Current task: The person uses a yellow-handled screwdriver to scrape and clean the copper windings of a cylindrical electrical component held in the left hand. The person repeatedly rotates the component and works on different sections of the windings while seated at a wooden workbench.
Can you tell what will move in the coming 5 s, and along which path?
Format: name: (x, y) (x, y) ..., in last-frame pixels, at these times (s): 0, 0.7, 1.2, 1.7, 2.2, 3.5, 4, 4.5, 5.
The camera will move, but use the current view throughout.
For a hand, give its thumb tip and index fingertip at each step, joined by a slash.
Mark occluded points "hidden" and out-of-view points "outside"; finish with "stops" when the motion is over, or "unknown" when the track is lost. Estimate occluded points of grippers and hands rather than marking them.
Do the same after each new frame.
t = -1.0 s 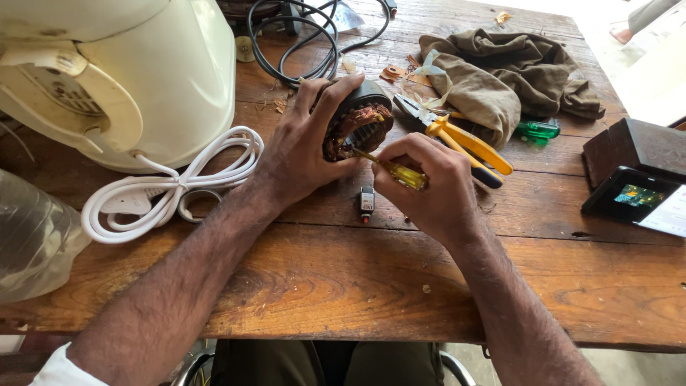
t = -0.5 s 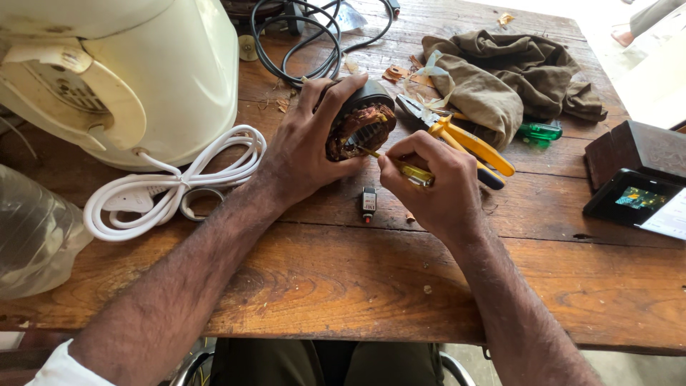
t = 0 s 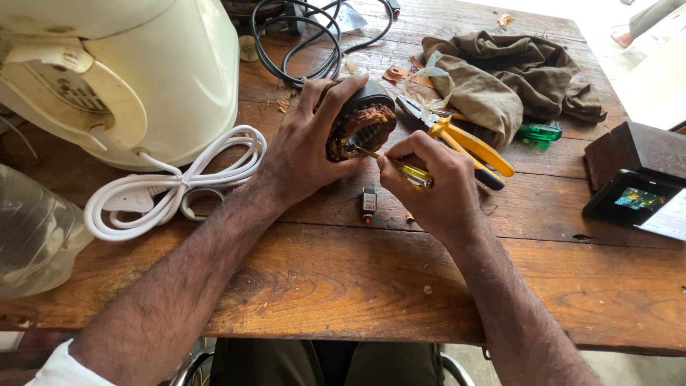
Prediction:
cylindrical motor stator with copper windings: (360, 121) (356, 112) (347, 102) (356, 116) stops
left hand: (368, 163)/(361, 80) (364, 149)/(353, 69) (363, 144)/(337, 59) (364, 154)/(355, 74) (363, 156)/(353, 75) (367, 158)/(366, 82) (365, 154)/(361, 77) stops

